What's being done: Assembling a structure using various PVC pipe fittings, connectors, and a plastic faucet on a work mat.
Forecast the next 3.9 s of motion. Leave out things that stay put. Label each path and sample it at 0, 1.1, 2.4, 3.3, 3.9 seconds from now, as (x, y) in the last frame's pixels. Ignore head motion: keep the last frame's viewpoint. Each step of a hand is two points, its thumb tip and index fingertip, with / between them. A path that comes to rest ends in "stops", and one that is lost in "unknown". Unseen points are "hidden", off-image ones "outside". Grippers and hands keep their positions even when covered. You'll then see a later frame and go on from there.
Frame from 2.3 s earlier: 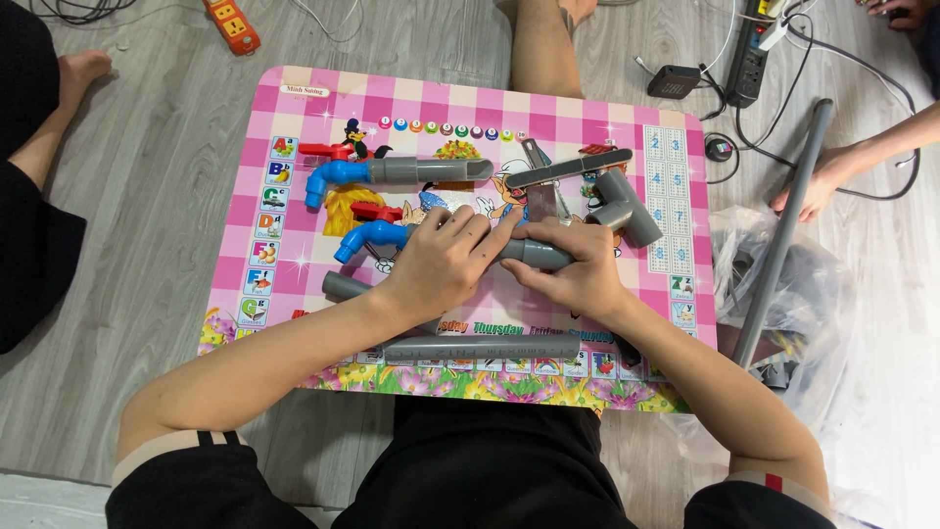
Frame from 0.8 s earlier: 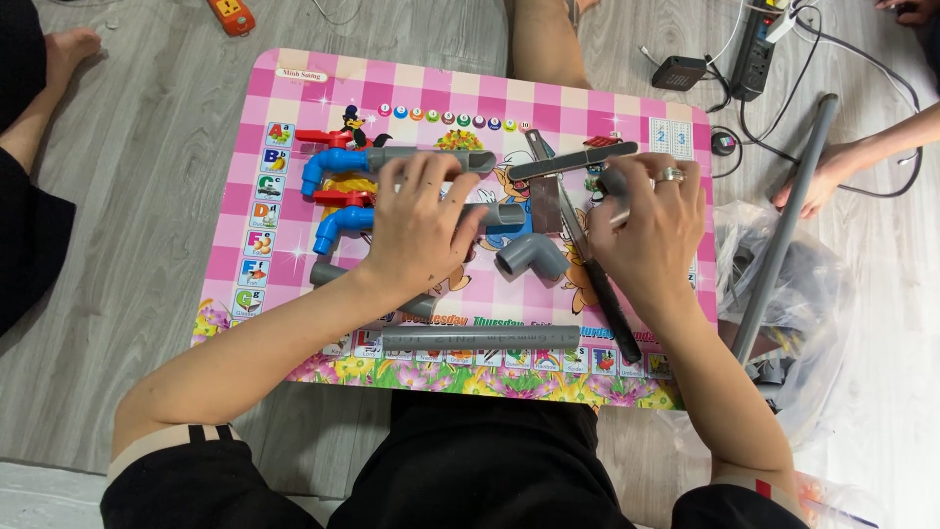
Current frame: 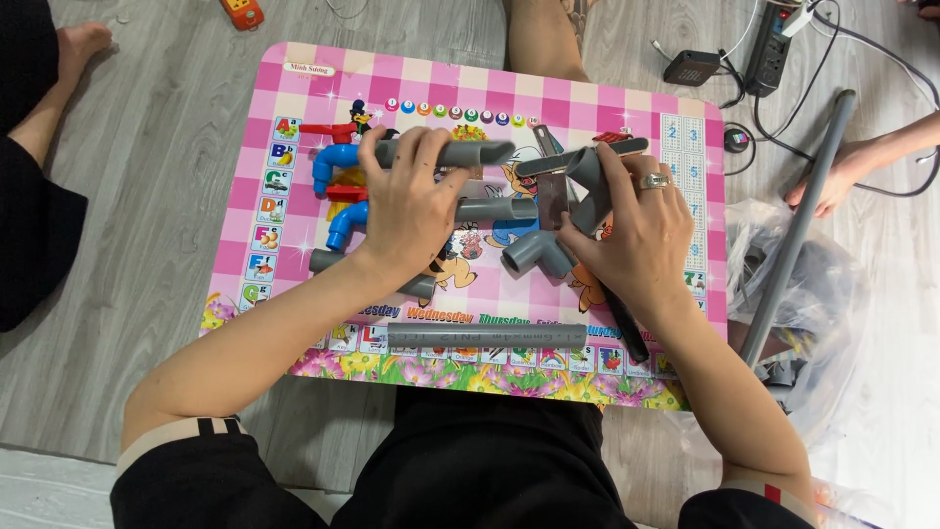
blue faucet with red handle on gray pipe: (411, 153) (434, 156) (442, 175) (432, 193) (420, 190)
gray PVC tee fitting: (595, 184) (589, 177) (569, 190) (558, 208) (537, 186)
left hand: (459, 172)/(471, 170) (434, 169)/(487, 133) (471, 187)/(518, 166) (481, 202)/(524, 182) (479, 183)/(516, 163)
right hand: (567, 210)/(600, 144) (572, 199)/(577, 149) (554, 202)/(552, 172) (542, 225)/(547, 191) (520, 229)/(568, 168)

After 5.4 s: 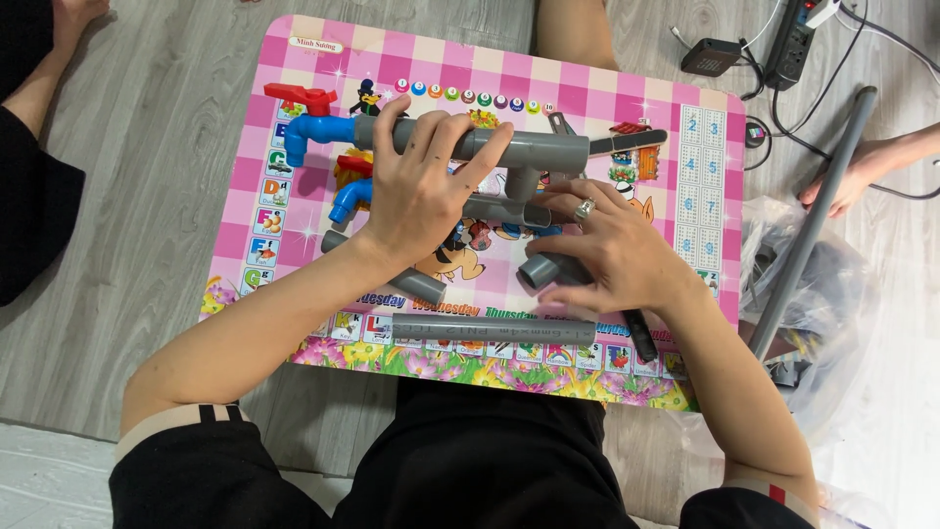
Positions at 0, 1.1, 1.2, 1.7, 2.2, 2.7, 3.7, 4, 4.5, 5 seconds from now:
blue faucet with red handle on gray pipe: (411, 135) (416, 149) (421, 153) (425, 158) (420, 155) (418, 147) (422, 151) (427, 142) (488, 109) (630, 44)
gray PVC tee fitting: (535, 156) (544, 179) (551, 194) (558, 198) (552, 201) (553, 209) (550, 213) (553, 216) (579, 228) (625, 180)
left hand: (470, 148)/(508, 124) (489, 162)/(525, 147) (512, 174)/(540, 163) (497, 169)/(528, 158) (492, 165)/(522, 157) (494, 164)/(520, 159) (492, 177)/(532, 168) (510, 183)/(538, 183) (502, 205)/(532, 190) (491, 190)/(515, 176)
right hand: (538, 307)/(532, 250) (580, 202)/(612, 161) (576, 204)/(589, 175) (584, 199)/(595, 174) (574, 205)/(587, 173) (575, 216)/(570, 198) (567, 222)/(567, 200) (577, 224)/(559, 210) (601, 215)/(554, 207) (643, 171)/(613, 153)

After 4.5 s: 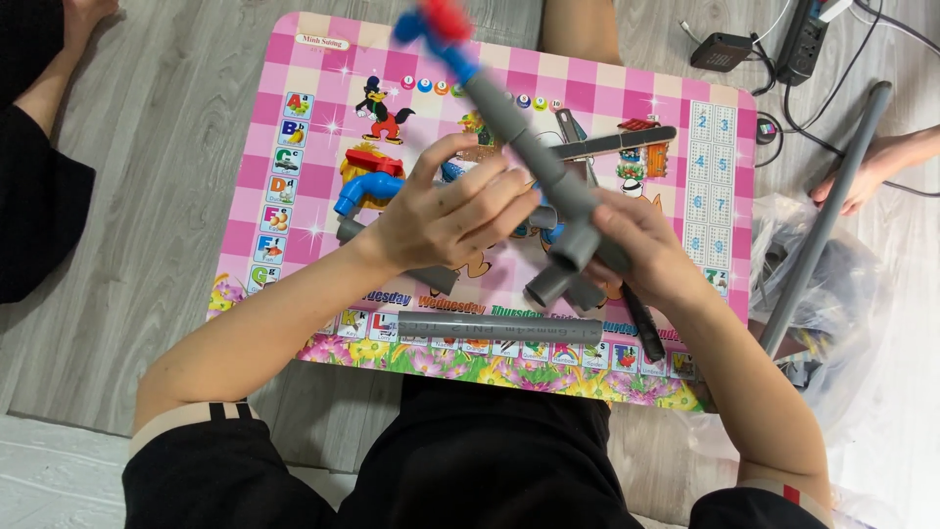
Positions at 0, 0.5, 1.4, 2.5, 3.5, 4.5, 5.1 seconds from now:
blue faucet with red handle on gray pipe: (495, 106) (642, 39) (623, 53) (628, 60) (539, 28) (524, 13) (483, 5)
blue faucet with red handle on gray pipe: (448, 201) (456, 184) (449, 186) (446, 190) (406, 164) (405, 162) (375, 137)
gray PVC tee fitting: (586, 228) (634, 178) (598, 196) (590, 208) (542, 157) (535, 145) (501, 108)
short gray PVC pipe: (397, 256) (397, 256) (397, 256) (397, 256) (397, 256) (398, 275) (516, 243)
left hand: (508, 204)/(540, 189) (497, 188)/(521, 173) (503, 171)/(545, 162) (510, 183)/(552, 169) (507, 164)/(515, 131) (471, 146)/(507, 123) (443, 111)/(472, 84)
right hand: (609, 214)/(562, 206) (653, 170)/(622, 151) (604, 194)/(601, 166) (593, 209)/(594, 163) (510, 304)/(524, 296) (399, 306)/(398, 292) (531, 267)/(530, 270)

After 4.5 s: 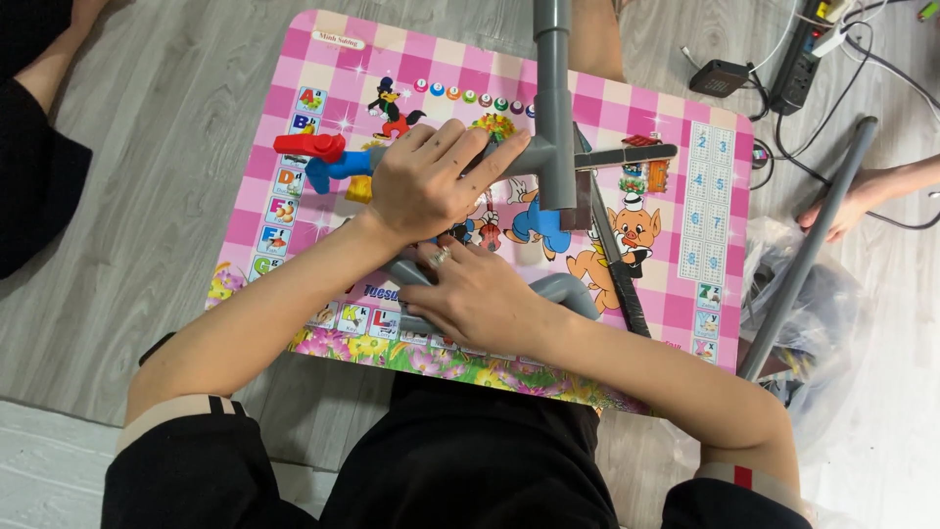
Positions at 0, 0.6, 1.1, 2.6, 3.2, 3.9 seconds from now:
blue faucet with red handle on gray pipe: (552, 21) (510, 8) outside (582, 23) (478, 6) (468, 21)
blue faucet with red handle on gray pipe: (421, 160) (392, 133) (395, 140) (413, 144) (374, 111) (378, 125)
gray PVC tee fitting: (552, 151) (521, 112) (522, 114) (551, 169) (495, 95) (486, 110)
gray PVC elbow fitting: (567, 292) (567, 292) (567, 292) (567, 292) (555, 291) (559, 272)
short gray PVC pipe: (407, 273) (527, 248) (559, 212) (536, 280) (519, 187) (508, 192)
left hand: (489, 148)/(527, 128) (462, 112)/(493, 87) (472, 112)/(491, 90) (503, 149)/(538, 137) (437, 97)/(470, 72) (455, 141)/(467, 90)
right hand: (406, 305)/(404, 290) (539, 272)/(539, 275) (561, 241)/(561, 246) (567, 247)/(572, 170) (564, 308)/(537, 273) (550, 281)/(563, 266)

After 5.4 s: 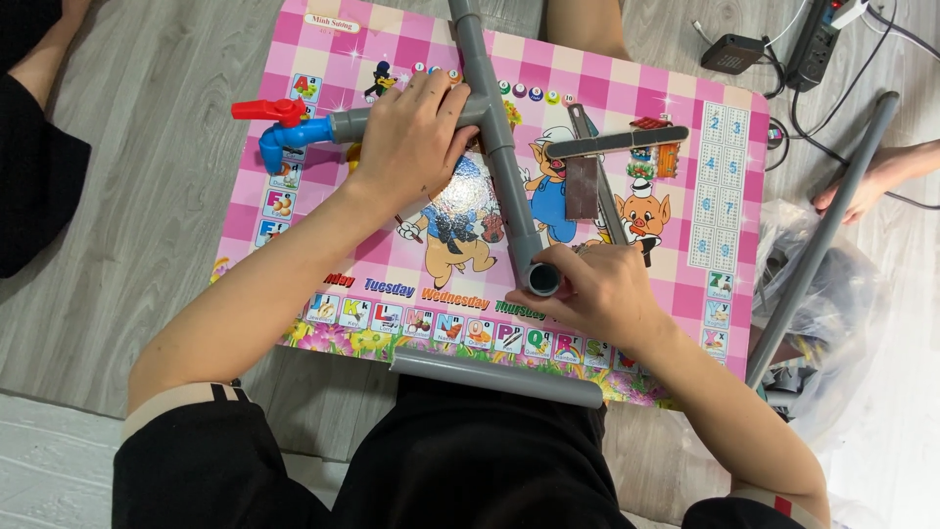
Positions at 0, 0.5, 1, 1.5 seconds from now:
blue faucet with red handle on gray pipe: (466, 15) (453, 24) (442, 26) (441, 29)
blue faucet with red handle on gray pipe: (373, 123) (363, 126) (337, 113) (338, 115)
gray PVC tee fitting: (486, 106) (476, 103) (450, 103) (452, 103)
gray PVC elbow fitting: (536, 269) (532, 261) (470, 266) (481, 265)
short gray PVC pipe: (508, 193) (503, 189) (463, 190) (469, 189)
left hand: (470, 119)/(460, 85) (461, 119)/(453, 86) (425, 116)/(422, 90) (428, 119)/(424, 86)
right hand: (514, 290)/(543, 267) (543, 281)/(538, 246) (500, 292)/(499, 234) (505, 291)/(499, 236)

